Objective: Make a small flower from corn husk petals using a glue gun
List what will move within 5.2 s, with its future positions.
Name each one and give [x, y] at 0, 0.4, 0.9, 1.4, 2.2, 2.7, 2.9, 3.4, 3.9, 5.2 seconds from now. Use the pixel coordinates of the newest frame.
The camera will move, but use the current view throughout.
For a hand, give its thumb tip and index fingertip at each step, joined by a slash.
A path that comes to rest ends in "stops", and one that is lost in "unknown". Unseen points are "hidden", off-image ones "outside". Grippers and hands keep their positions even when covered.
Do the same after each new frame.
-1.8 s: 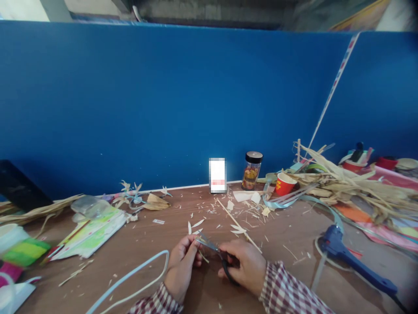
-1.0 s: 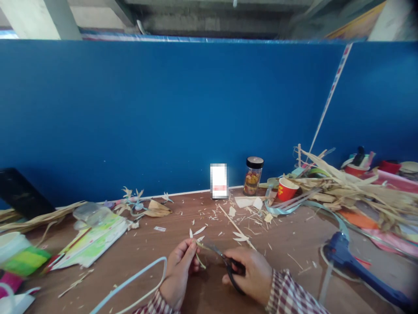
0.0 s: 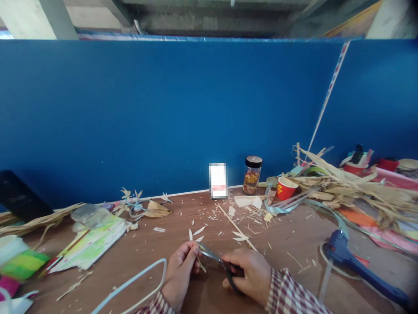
right hand: [226, 289]/[230, 275] [225, 286]/[230, 276] [225, 286]/[230, 275] [226, 280]/[229, 272] [225, 291]/[234, 281] [225, 287]/[233, 279] [226, 287]/[233, 279] [225, 286]/[233, 279] [225, 284]/[232, 278] [227, 280]/[231, 276]

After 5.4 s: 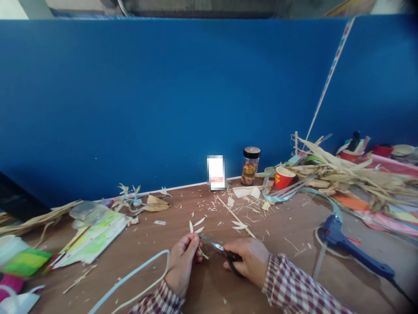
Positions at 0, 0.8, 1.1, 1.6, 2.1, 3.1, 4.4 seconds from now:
black-handled scissors: [223, 250] [255, 213] [260, 212] [261, 207] [265, 210] [262, 213] [265, 210]
thin corn husk strip: [202, 250] [201, 240] [201, 239] [202, 237] [205, 239] [209, 245] [222, 270]
left hand: [200, 236]/[201, 241] [200, 236]/[200, 238] [200, 236]/[201, 238] [201, 237]/[203, 236] [201, 238]/[204, 238] [208, 243]/[210, 239] [224, 261]/[229, 260]
right hand: [226, 266]/[230, 262] [253, 222]/[260, 219] [258, 221]/[265, 215] [266, 214]/[266, 203] [269, 217]/[269, 210] [268, 218]/[264, 214] [226, 257]/[220, 256]

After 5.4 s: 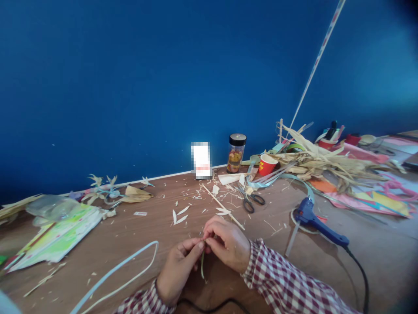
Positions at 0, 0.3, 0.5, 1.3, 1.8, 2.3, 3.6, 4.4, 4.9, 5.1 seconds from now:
thin corn husk strip: [202, 260] [201, 262] [199, 262] [199, 262] [201, 257] [198, 247] [203, 243] [208, 240] [213, 228] [210, 237]
left hand: [205, 243]/[211, 246] [206, 243]/[212, 249] [206, 243]/[209, 254] [206, 243]/[207, 260] [202, 240]/[205, 241] [197, 238]/[201, 233] [207, 244]/[206, 256] [208, 245]/[208, 260] [202, 241]/[205, 244] [194, 236]/[193, 226]
right hand: [211, 239]/[206, 241] [212, 239]/[207, 240] [212, 238]/[207, 239] [210, 237]/[205, 241] [208, 233]/[203, 231] [196, 254]/[197, 261] [206, 239]/[203, 242] [210, 229]/[209, 236] [221, 212]/[219, 220] [215, 222]/[213, 229]

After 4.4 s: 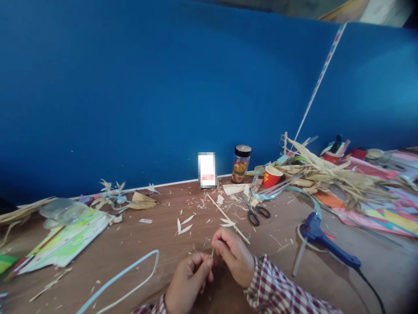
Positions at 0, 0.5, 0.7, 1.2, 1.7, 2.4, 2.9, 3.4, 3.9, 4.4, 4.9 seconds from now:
thin corn husk strip: [213, 252] [218, 240] [215, 249] [208, 253] [208, 251] [208, 252] [212, 251] [208, 254] [208, 257] [212, 256] [212, 257]
corn husk petal cluster: [228, 222] [228, 222] [228, 222] [228, 222] [228, 222] [225, 216] [216, 236] [208, 244] [208, 244] [214, 238] [213, 239]
left hand: [213, 258]/[212, 273] [207, 253]/[210, 256] [199, 247]/[199, 237] [211, 256]/[212, 258] [209, 252]/[210, 254] [209, 251]/[210, 253] [213, 253]/[213, 255] [210, 251]/[211, 258] [211, 250]/[211, 259] [213, 251]/[213, 252] [215, 254]/[214, 254]
right hand: [216, 241]/[215, 248] [227, 224]/[225, 232] [221, 234]/[219, 241] [214, 249]/[210, 254] [234, 219]/[231, 214] [229, 219]/[229, 218] [215, 238]/[217, 238] [212, 246]/[210, 245] [210, 250]/[211, 246] [213, 242]/[216, 236] [213, 243]/[214, 235]

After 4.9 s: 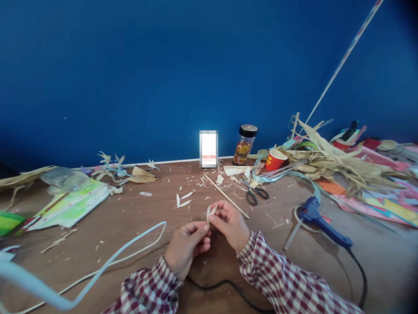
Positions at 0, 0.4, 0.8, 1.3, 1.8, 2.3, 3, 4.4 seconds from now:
thin corn husk strip: [208, 229] [207, 235] [207, 237] [210, 230] [208, 234] [206, 228] [206, 229] [211, 233]
left hand: [211, 226]/[211, 226] [210, 224]/[209, 229] [209, 225]/[208, 229] [212, 226]/[212, 229] [211, 227]/[209, 229] [209, 225]/[207, 229] [210, 225]/[208, 228] [215, 229]/[214, 234]
right hand: [210, 217]/[212, 210] [208, 218]/[211, 209] [210, 219]/[211, 209] [210, 221]/[213, 208] [210, 220]/[212, 206] [208, 222]/[211, 209] [211, 218]/[212, 208] [214, 211]/[221, 203]

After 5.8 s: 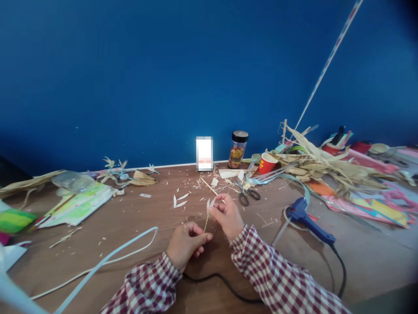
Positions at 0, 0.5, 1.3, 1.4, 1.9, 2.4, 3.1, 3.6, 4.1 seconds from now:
corn husk petal cluster: [210, 205] [206, 209] [205, 210] [205, 210] [204, 210] [204, 210] [201, 213] stops
left hand: [212, 234]/[202, 237] [199, 214]/[200, 210] [207, 219]/[206, 220] [206, 219]/[206, 220] [206, 220]/[206, 220] [205, 219]/[204, 221] [202, 218]/[203, 224] [200, 218]/[199, 219] [201, 220]/[200, 222]
right hand: [210, 208]/[215, 201] [207, 210]/[213, 203] [205, 213]/[212, 204] [205, 213]/[212, 204] [204, 212]/[212, 204] [204, 213]/[210, 202] [202, 213]/[203, 220] [204, 208]/[201, 212] [284, 200]/[281, 200]

